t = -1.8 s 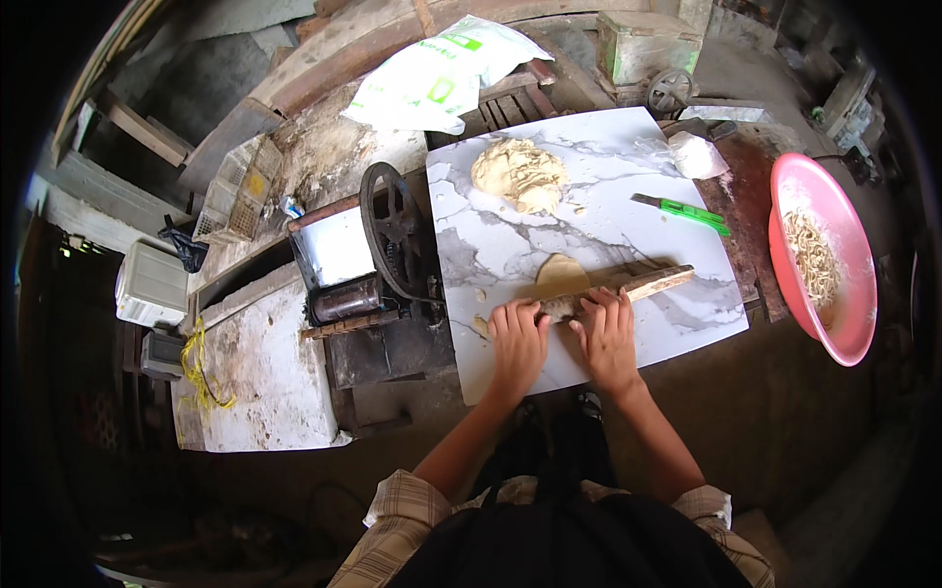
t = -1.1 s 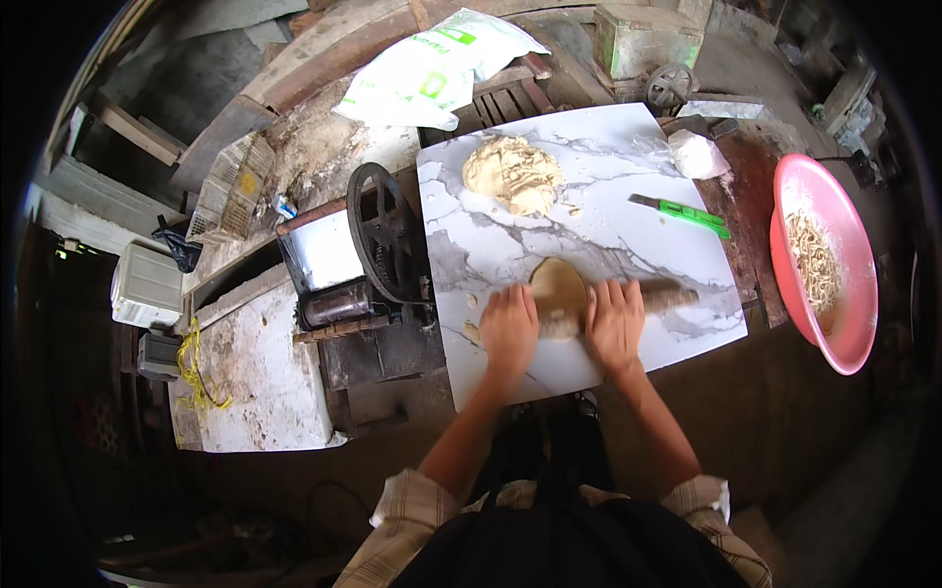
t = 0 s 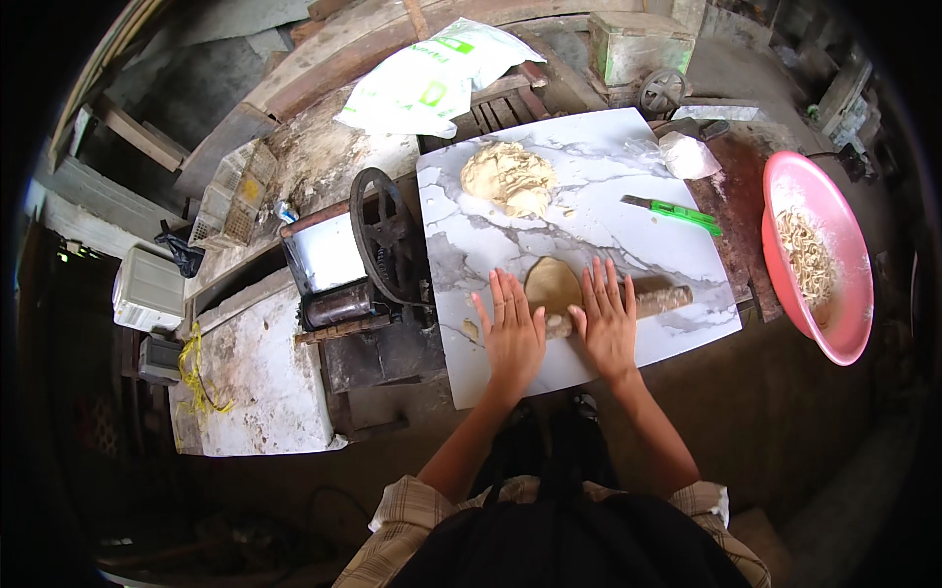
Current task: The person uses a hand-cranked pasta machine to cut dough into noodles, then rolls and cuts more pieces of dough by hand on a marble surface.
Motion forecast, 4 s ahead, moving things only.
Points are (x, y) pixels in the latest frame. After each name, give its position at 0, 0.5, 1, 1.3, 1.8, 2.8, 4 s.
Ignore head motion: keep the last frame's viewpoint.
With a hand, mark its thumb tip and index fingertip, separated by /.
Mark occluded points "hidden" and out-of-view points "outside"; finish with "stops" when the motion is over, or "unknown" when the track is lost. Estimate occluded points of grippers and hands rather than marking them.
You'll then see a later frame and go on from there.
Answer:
wooden rolling pin: (589, 313) (583, 299) (588, 296) (583, 273) (586, 278) (576, 308) (565, 276)
left hand: (540, 304)/(509, 273) (531, 262)/(503, 233) (525, 271)/(526, 274) (521, 247)/(517, 245) (512, 262)/(510, 266) (513, 312)/(507, 309) (501, 220)/(460, 203)
right hand: (573, 302)/(589, 272) (563, 267)/(578, 240) (575, 270)/(585, 276) (572, 249)/(582, 238) (571, 262)/(577, 238) (560, 331)/(563, 299) (557, 223)/(576, 191)

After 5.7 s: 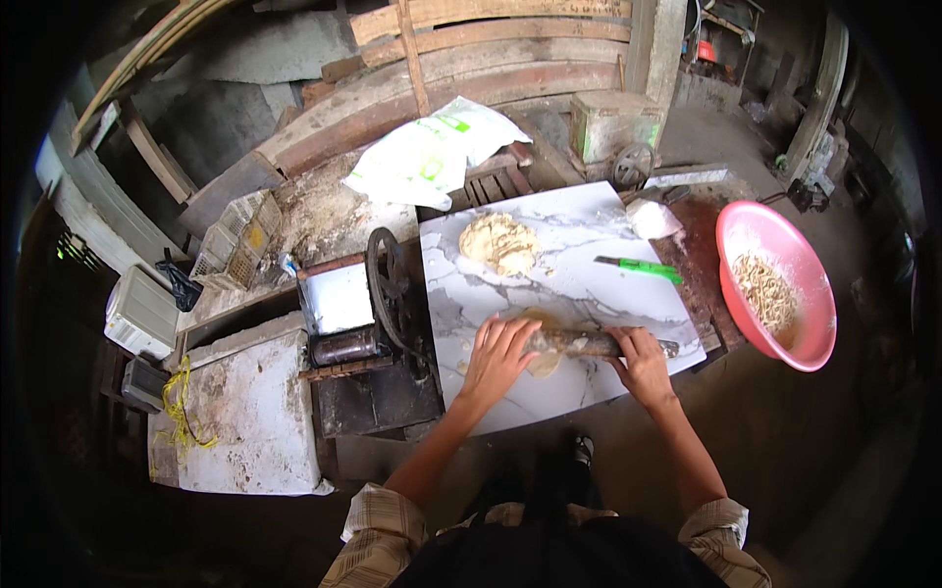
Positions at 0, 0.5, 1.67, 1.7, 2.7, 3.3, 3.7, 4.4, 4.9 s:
wooden rolling pin: (586, 344) (581, 272) (597, 277) stops
green utility knife: (643, 268) (643, 268) (571, 304) (568, 308) (580, 310) (617, 300) (556, 298) (561, 309) (554, 294)
left hand: (534, 351)/(535, 321) (584, 275)/(577, 249) (551, 307)/(546, 293) (539, 318)/(534, 302) (521, 370)/(515, 339) (516, 362)/(507, 342) (516, 326)/(508, 323) (505, 269)/(497, 260) (508, 294)/(492, 272)
right hand: (610, 360)/(610, 327) (588, 300)/(605, 287) (587, 309)/(561, 289) (585, 311)/(555, 293) (557, 324)/(530, 319) (605, 313)/(576, 310) (559, 296)/(549, 278) (516, 271)/(523, 265) (548, 299)/(562, 278)

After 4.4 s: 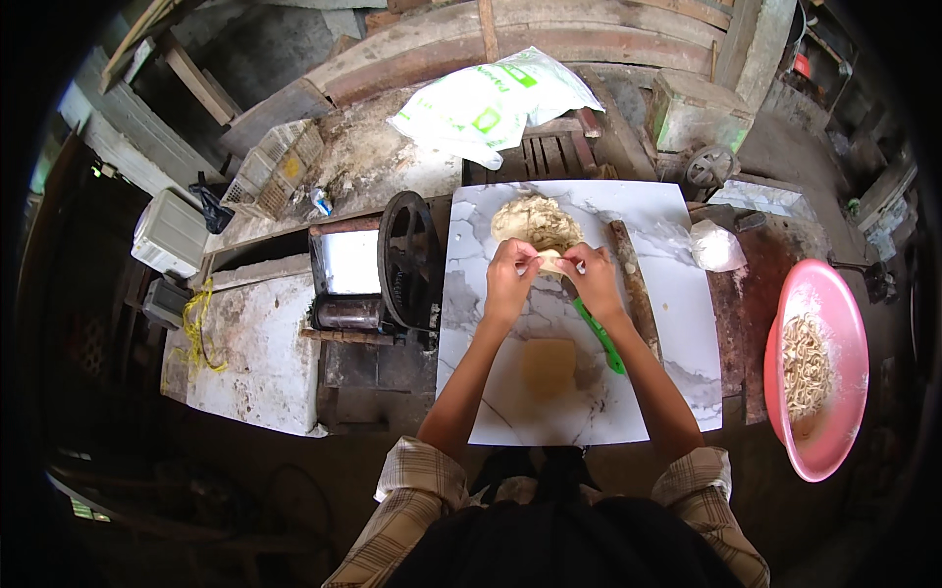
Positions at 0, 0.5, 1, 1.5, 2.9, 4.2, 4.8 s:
green utility knife: (593, 325) (590, 306) (602, 350) (589, 378) (621, 350) (619, 352) (544, 373)
left hand: (542, 266)/(535, 255) (538, 295)/(526, 266) (560, 349)/(573, 318) (562, 347)/(576, 316) (583, 339)/(583, 329) (531, 325)/(527, 305) (522, 366)/(522, 334)
right hand: (554, 270)/(564, 264) (583, 307)/(604, 288) (598, 373)/(611, 335) (584, 405)/(594, 359) (605, 358)/(626, 332) (614, 365)/(636, 347) (544, 394)/(554, 343)

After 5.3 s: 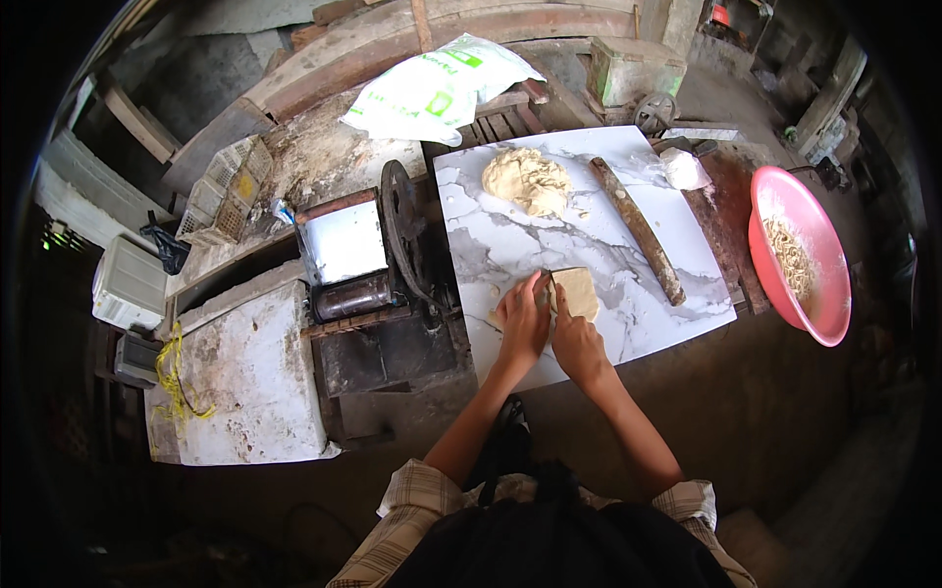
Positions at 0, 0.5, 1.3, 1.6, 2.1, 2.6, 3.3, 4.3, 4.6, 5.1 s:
green utility knife: (562, 313) (569, 347) (642, 270) (637, 277) (637, 277) (635, 280) (616, 299) (624, 295) (647, 293) (626, 265)
thin dough strip: hidden hidden (548, 283) (555, 225) (546, 201) hidden hidden hidden hidden hidden
left hand: (546, 305)/(536, 272) (550, 310)/(540, 273) (552, 283)/(546, 256) (554, 232)/(541, 205) (546, 188)/(532, 179) (606, 314)/(584, 270) (611, 353)/(573, 321) (604, 354)/(570, 323) (601, 353)/(570, 323) (565, 326)/(561, 321)
right hand: (560, 329)/(564, 282) (566, 378)/(573, 327) (639, 281)/(653, 254) (579, 250)/(586, 228) (545, 202)/(571, 202) (627, 290)/(634, 263) (618, 307)/(586, 290) (630, 304)/(595, 299) (653, 299)/(618, 297) (625, 281)/(616, 251)

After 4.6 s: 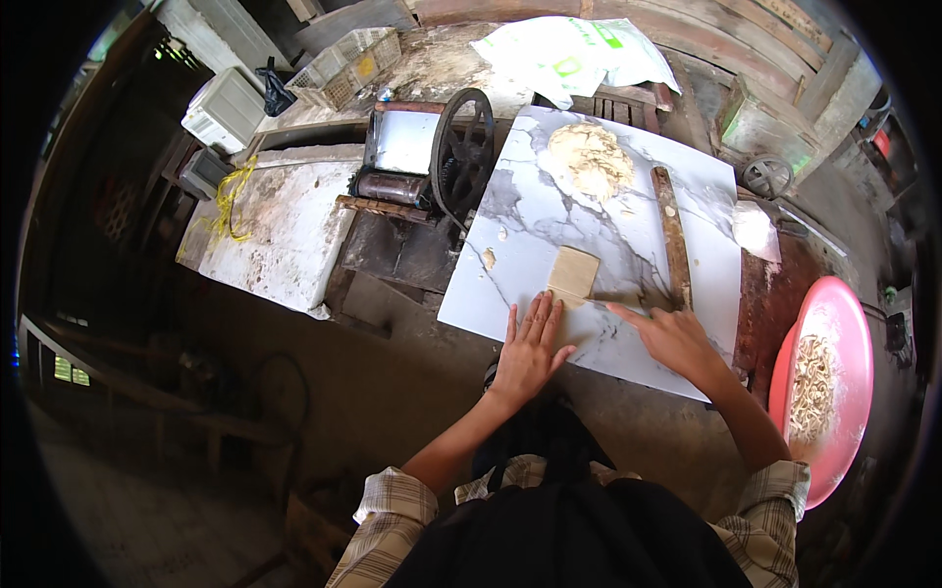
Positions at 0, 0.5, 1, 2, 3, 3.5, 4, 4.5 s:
green utility knife: (640, 313) (641, 280) (645, 289) stops
small dough end piece: (567, 303) (557, 301) (565, 297) (594, 180) hidden hidden hidden hidden
left hand: (572, 347)/(557, 301) (554, 303)/(551, 295) (561, 296)/(556, 287) (584, 194)/(580, 177) (562, 281)/(579, 240) (565, 285)/(578, 242) (568, 270)/(583, 230) (572, 266)/(585, 230)
right hand: (649, 328)/(615, 304) (638, 298)/(644, 265) (564, 309)/(572, 296) (607, 206)/(617, 185) (577, 278)/(587, 260) (580, 277)/(584, 255) (584, 275)/(585, 261) (590, 276)/(594, 262)

